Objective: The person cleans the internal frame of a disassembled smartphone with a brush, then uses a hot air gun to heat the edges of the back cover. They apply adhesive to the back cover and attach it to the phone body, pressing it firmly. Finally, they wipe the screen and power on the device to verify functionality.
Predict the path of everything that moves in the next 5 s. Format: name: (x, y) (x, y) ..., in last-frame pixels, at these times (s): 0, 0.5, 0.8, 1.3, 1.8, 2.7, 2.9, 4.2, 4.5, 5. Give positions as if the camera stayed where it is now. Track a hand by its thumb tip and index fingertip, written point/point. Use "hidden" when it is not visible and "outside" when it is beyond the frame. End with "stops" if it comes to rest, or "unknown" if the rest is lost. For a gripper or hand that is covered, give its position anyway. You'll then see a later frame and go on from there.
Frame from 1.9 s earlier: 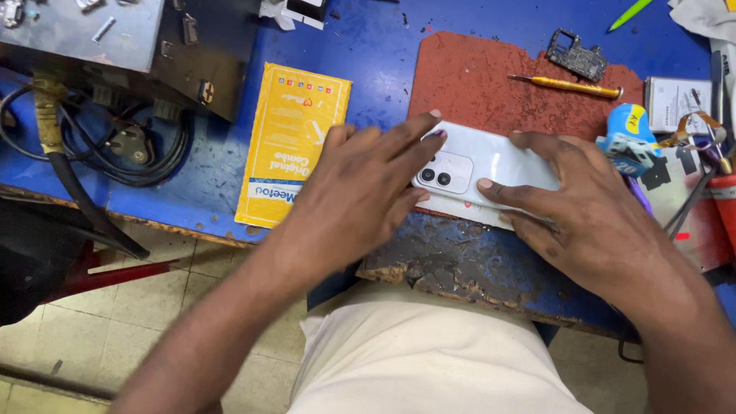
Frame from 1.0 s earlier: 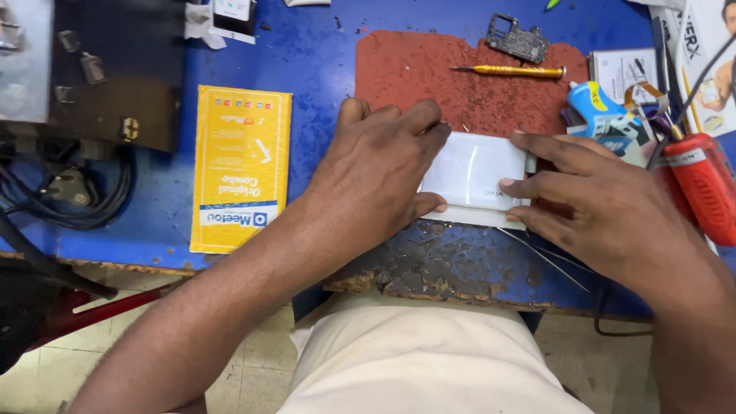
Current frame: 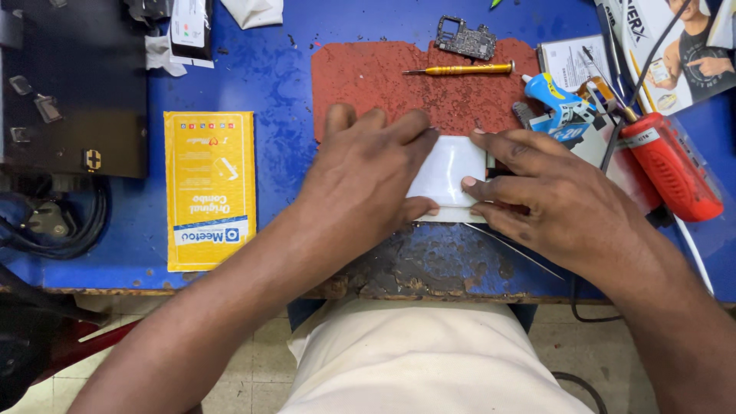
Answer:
white smartphone with printed screen film: (428, 170) (404, 173) (405, 187) (401, 187) outside (424, 44) stops
left hand: (431, 215)/(428, 140) (346, 213)/(338, 135) (358, 245)/(346, 155) (367, 206)/(342, 166) outside (427, 37)/(430, 10) (427, 38)/(427, 11) (427, 38)/(431, 15) stops
right hand: (480, 221)/(470, 187) (479, 220)/(472, 190) (457, 239)/(468, 199) (451, 196)/(447, 174) (486, 86)/(475, 57) (462, 112)/(481, 38) (462, 115)/(479, 40) (468, 116)/(480, 44) stops

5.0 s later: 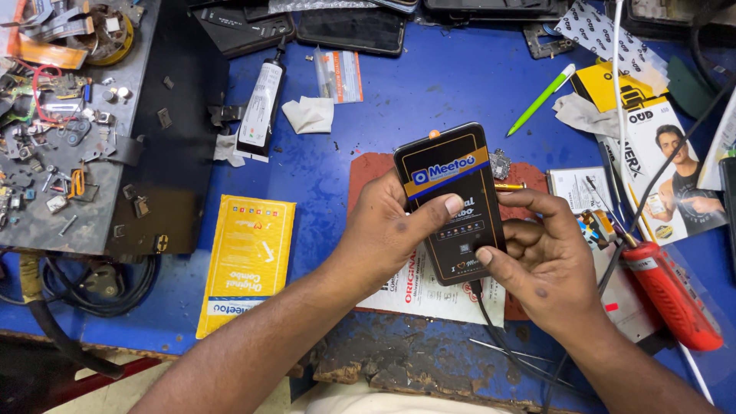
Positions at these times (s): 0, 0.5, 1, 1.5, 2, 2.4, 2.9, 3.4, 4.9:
white smartphone with printed screen film: (451, 204) (451, 205) (471, 210) stops
blue glue tube with white nozzle: (584, 225) (584, 225) (584, 225) (584, 225) (584, 225) (591, 199) (519, 234) (518, 235) (482, 242)
small white plastic piece: hidden hidden (430, 165) (396, 151) (421, 168) (440, 175) (474, 219) (473, 219) hidden
left hand: (455, 202)/(459, 179) (456, 204)/(461, 182) (426, 171)/(425, 146) (403, 160)/(408, 130) (438, 172)/(431, 165) (441, 189)/(447, 171) (468, 223)/(465, 216) (466, 222)/(467, 214) (485, 239)/(491, 204)
right hand: (484, 256)/(502, 198) (484, 254)/(501, 195) (492, 240)/(494, 191) (487, 239)/(495, 186) (568, 234)/(589, 187) (589, 206)/(598, 181) (527, 236)/(532, 209) (526, 237)/(530, 212) (515, 236)/(516, 219)

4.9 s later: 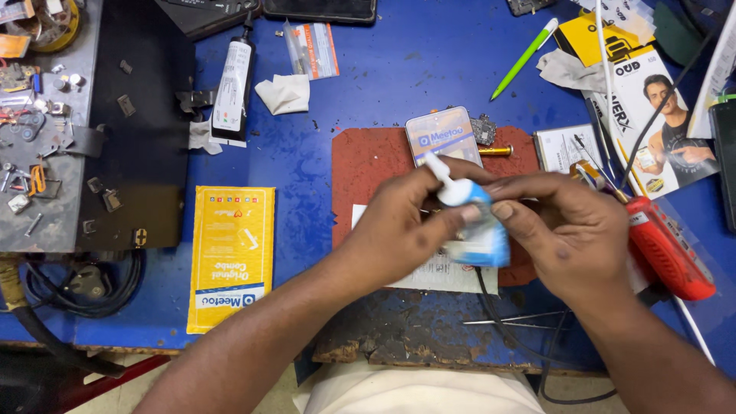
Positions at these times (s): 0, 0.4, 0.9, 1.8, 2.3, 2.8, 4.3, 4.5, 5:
white smartphone with printed screen film: (446, 155) (446, 155) (450, 178) (455, 179) (455, 185) (446, 179) (470, 183) (472, 188) (484, 196)
blue glue tube with white nozzle: (474, 213) (314, 126) stops
left hand: (474, 208)/(480, 171) (325, 115)/(297, 63) (403, 145)/(397, 93) (436, 152)/(443, 132) (439, 157)/(444, 136) (428, 162)/(432, 119) (422, 172)/(411, 137) (443, 192)/(435, 161) (453, 206)/(446, 180)
right hand: (507, 204)/(507, 185) (504, 194)/(498, 175) (467, 206)/(493, 136) (484, 211)/(493, 158) (484, 214)/(487, 165) (482, 219)/(478, 191) (516, 223)/(523, 197) stops

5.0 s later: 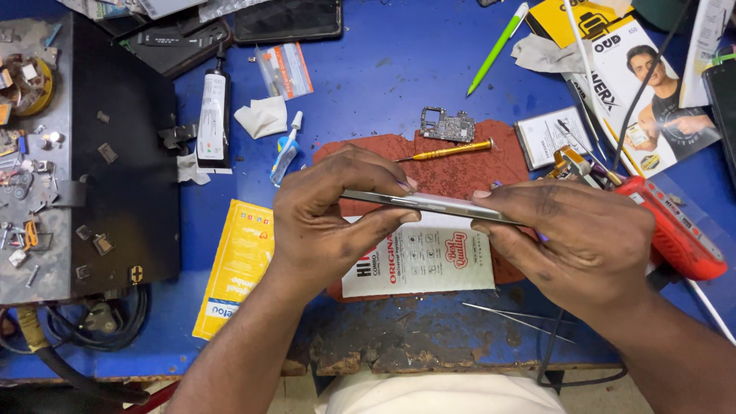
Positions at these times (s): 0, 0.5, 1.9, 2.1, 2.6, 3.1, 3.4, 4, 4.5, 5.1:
white smartphone with printed screen film: (435, 206) (436, 205) (403, 178) (394, 179) (376, 180) (398, 190) (376, 178) (403, 192) (355, 167) (360, 170)
left hand: (413, 217)/(399, 194) (418, 213)/(403, 190) (330, 156)/(411, 126) (315, 153)/(425, 139) (307, 151)/(412, 139) (331, 156)/(432, 152) (312, 146)/(413, 136) (335, 159)/(440, 163) (279, 142)/(389, 121) (280, 143)/(395, 123)
right hand: (484, 221)/(489, 196) (490, 222)/(492, 196) (445, 222)/(431, 200) (437, 225)/(423, 183) (435, 259)/(425, 218) (445, 233)/(445, 165) (432, 270)/(414, 243) (450, 234)/(452, 179) (450, 249)/(414, 237) (459, 231)/(435, 217)

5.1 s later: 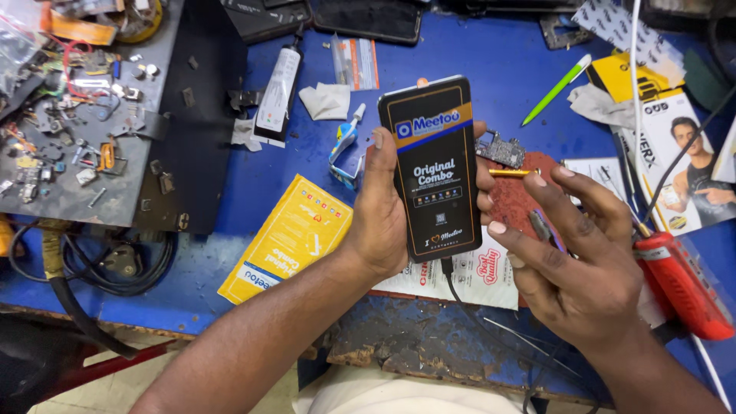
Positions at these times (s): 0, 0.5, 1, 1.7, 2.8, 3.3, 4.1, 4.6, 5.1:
white smartphone with printed screen film: (434, 170) (439, 166) (438, 180) (446, 152) (438, 155) (425, 145) (427, 150) (430, 153) (435, 158)
left hand: (370, 128)/(474, 135) (382, 123)/(481, 126) (387, 128)/(477, 134) (387, 103)/(487, 107) (375, 107)/(479, 111) (356, 103)/(470, 104) (360, 108)/(471, 110) (364, 109)/(475, 117) (371, 113)/(479, 123)
right hand: (510, 246)/(496, 228) (511, 208)/(507, 169) (463, 239)/(465, 193) (445, 229)/(448, 173) (445, 248)/(440, 207) (483, 232)/(462, 208) (500, 216)/(522, 205) (492, 222)/(553, 206) (503, 220)/(526, 211)

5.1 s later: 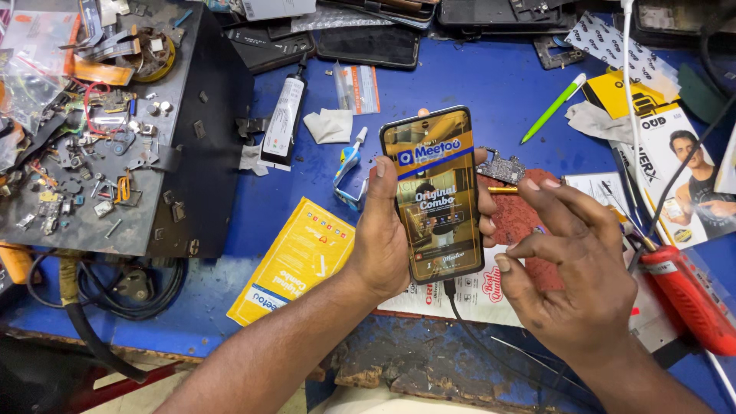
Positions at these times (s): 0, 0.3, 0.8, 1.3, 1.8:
white smartphone with printed screen film: (434, 194) (437, 196) (468, 217) (453, 206) (456, 207)
left hand: (372, 156)/(475, 160) (380, 154)/(478, 165) (419, 171)/(506, 187) (402, 163)/(491, 176) (402, 167)/(476, 170)
right hand: (502, 252)/(523, 245) (488, 265)/(497, 247) (509, 244)/(527, 193) (498, 256)/(502, 225) (457, 291)/(449, 251)

